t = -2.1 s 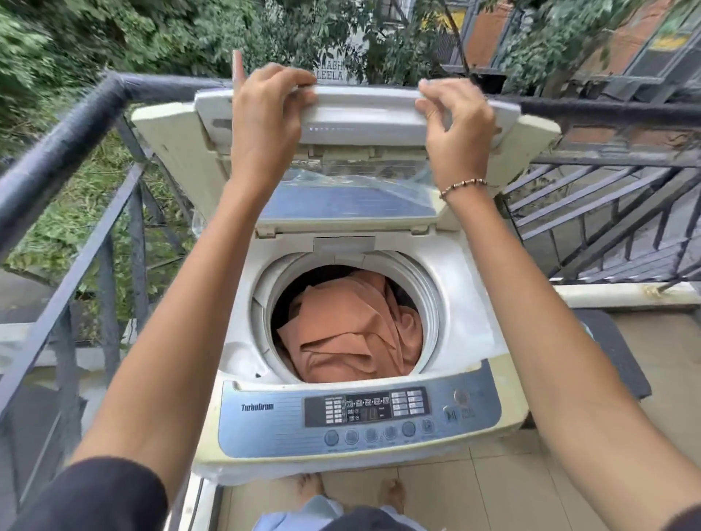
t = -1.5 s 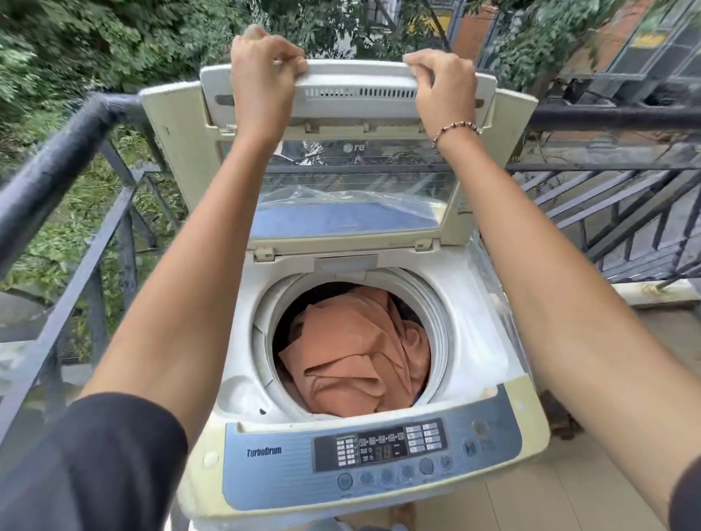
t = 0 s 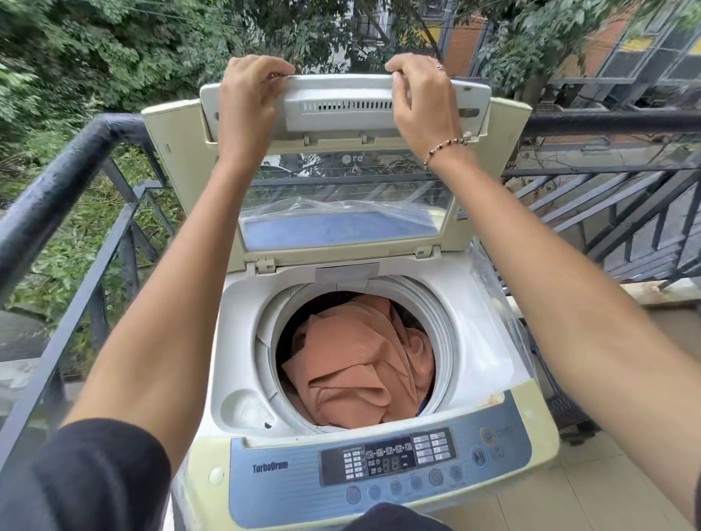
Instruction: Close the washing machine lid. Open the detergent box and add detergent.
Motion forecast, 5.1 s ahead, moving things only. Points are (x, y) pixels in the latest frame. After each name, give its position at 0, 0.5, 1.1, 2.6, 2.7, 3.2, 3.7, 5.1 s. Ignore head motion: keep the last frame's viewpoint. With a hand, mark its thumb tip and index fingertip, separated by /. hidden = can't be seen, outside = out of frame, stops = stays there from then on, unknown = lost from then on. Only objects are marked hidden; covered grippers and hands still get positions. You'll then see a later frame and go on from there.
left hand: (276, 76)/(282, 67) (278, 76)/(281, 73) (308, 229)/(308, 245) (331, 291)/(333, 303) (331, 291)/(332, 302) (348, 308)/(357, 316) (452, 280)/(462, 286) (590, 356)/(573, 358)
right hand: (404, 70)/(391, 67) (390, 96)/(377, 88) (374, 217)/(368, 215) (363, 289)/(365, 294) (363, 289)/(364, 293) (388, 288)/(401, 288) (478, 267)/(477, 253) (608, 365)/(605, 363)

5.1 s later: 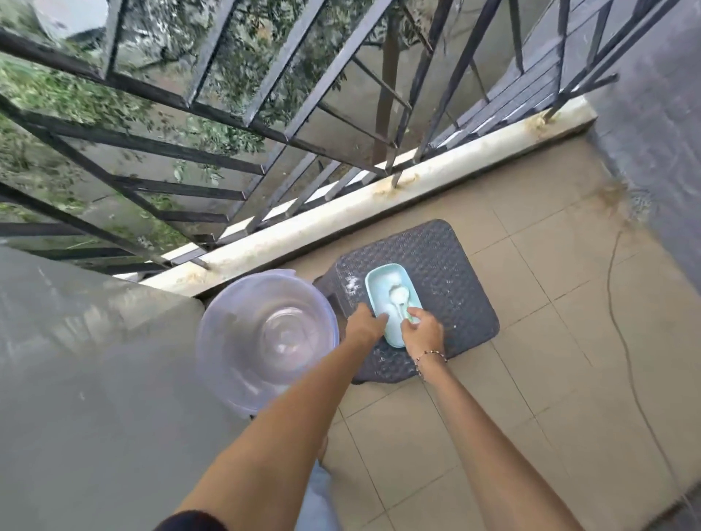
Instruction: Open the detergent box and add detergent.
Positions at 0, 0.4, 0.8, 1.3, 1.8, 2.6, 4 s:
light blue detergent container: (393, 301) (378, 304) (318, 292) outside hidden hidden outside
small translucent scoop: (401, 300) (384, 302) (330, 283) outside hidden outside outside
left hand: (384, 313)/(369, 315) (369, 321)/(357, 324) (306, 313)/(291, 324) outside unknown
right hand: (407, 322)/(409, 313) (383, 329)/(390, 320) (322, 317)/(332, 315) outside unknown

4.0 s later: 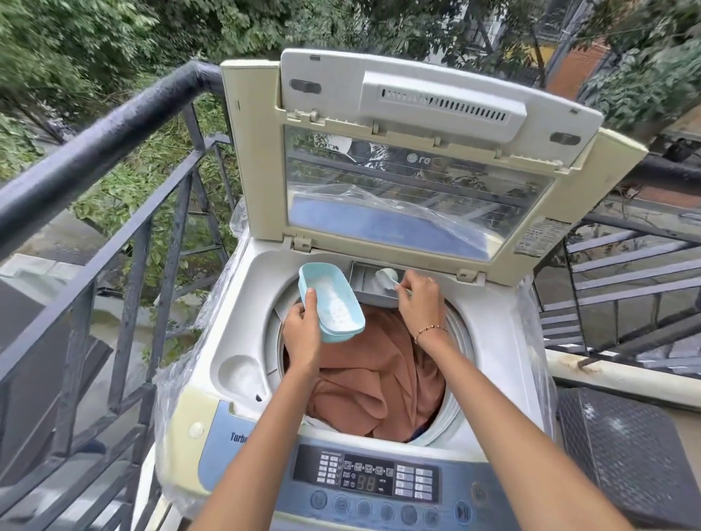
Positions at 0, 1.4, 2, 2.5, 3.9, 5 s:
light blue detergent container: (331, 301) (331, 292) (328, 299) (324, 296) (330, 317) (492, 326)
small translucent scoop: (388, 280) (340, 314) (329, 331) (351, 290) (328, 306) (491, 324)
left hand: (308, 290)/(320, 305) (323, 287)/(324, 285) (317, 287)/(323, 301) (308, 291)/(317, 297) (322, 316)/(332, 324) (464, 334)/(459, 342)
right hand: (399, 288)/(403, 292) (357, 326)/(356, 325) (343, 328)/(353, 325) (367, 298)/(377, 298) (338, 310)/(345, 317) (529, 342)/(526, 337)

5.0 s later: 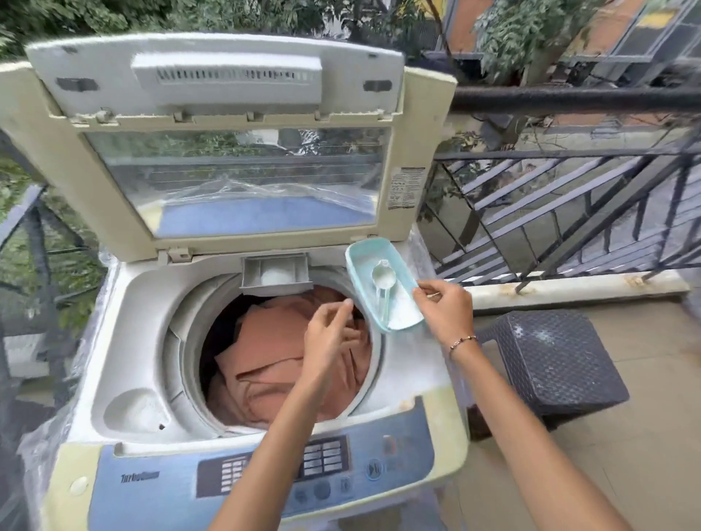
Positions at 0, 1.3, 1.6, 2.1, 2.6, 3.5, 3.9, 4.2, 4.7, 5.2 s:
light blue detergent container: (384, 285) (563, 350) (557, 351) stops
small translucent scoop: (383, 282) (564, 350) (558, 351) stops
left hand: (350, 302)/(352, 309) (579, 360)/(579, 351) (567, 361)/(568, 348) (552, 362)/(556, 359) (487, 290)/(496, 285) (242, 285)/(245, 285) (238, 261)/(240, 269) (237, 255)/(244, 266) (207, 211)/(216, 228) (106, 34)/(102, 6)
right hand: (415, 291)/(415, 286) (586, 359)/(583, 359) (582, 359)/(576, 357) (582, 344)/(580, 346) (485, 286)/(487, 281) (309, 281)/(310, 279) (305, 262)/(311, 262) (303, 256)/(310, 260) (300, 250)/(301, 248) (291, 87)/(285, 65)

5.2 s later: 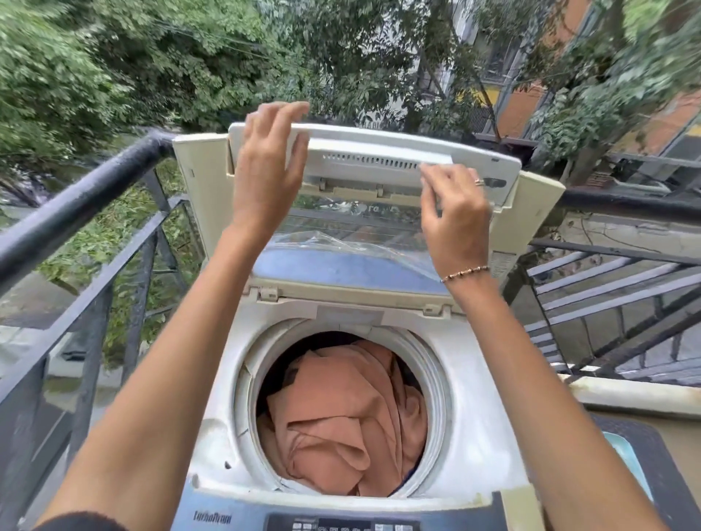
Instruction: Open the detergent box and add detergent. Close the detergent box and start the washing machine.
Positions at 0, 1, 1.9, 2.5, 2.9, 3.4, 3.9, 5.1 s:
washing machine lid with glass window: (361, 214) (365, 234) (351, 374) (345, 376) stops
left hand: (300, 129)/(299, 108) (330, 173)/(327, 161) (288, 483)/(310, 462) (328, 486)/(314, 473) (322, 485)/(312, 470) (323, 488)/(315, 477) (320, 477)/(311, 458) (393, 510)/(388, 476)
right hand: (431, 181)/(428, 164) (446, 188)/(441, 189) (409, 494)/(409, 477) (396, 489)/(395, 483) (399, 484)/(396, 478) (399, 491)/(395, 479) (397, 491)/(393, 488) outside

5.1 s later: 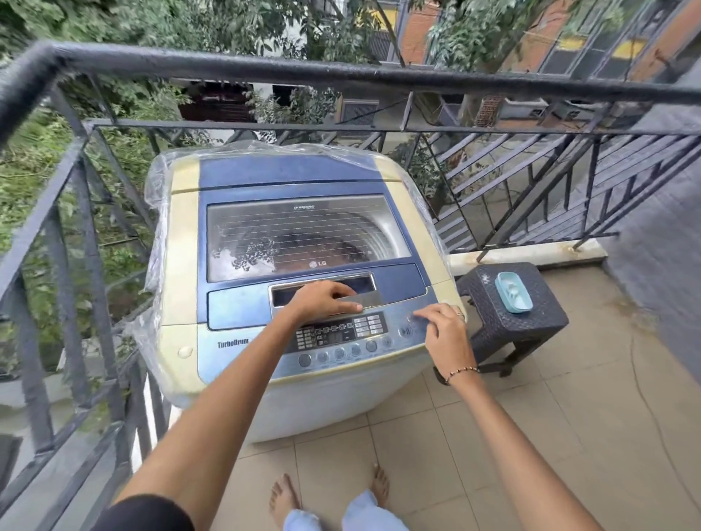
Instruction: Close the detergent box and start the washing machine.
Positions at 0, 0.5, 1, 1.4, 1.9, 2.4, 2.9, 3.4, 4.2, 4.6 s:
left hand: (364, 306)/(357, 297) (365, 309)/(359, 296) (365, 309)/(357, 298) (365, 309)/(357, 297) (364, 311)/(357, 296) (363, 306)/(369, 292) (357, 290)/(366, 304) (356, 284)/(366, 301) (351, 275)/(364, 294) (353, 279)/(365, 296)
right hand: (437, 324)/(416, 315) (428, 322)/(416, 319) (424, 324)/(416, 327) (432, 341)/(416, 317) (421, 348)/(409, 325) (383, 357)/(368, 337) (355, 359)/(342, 343) (324, 376)/(312, 362) (314, 373)/(304, 357) (314, 374)/(304, 359)

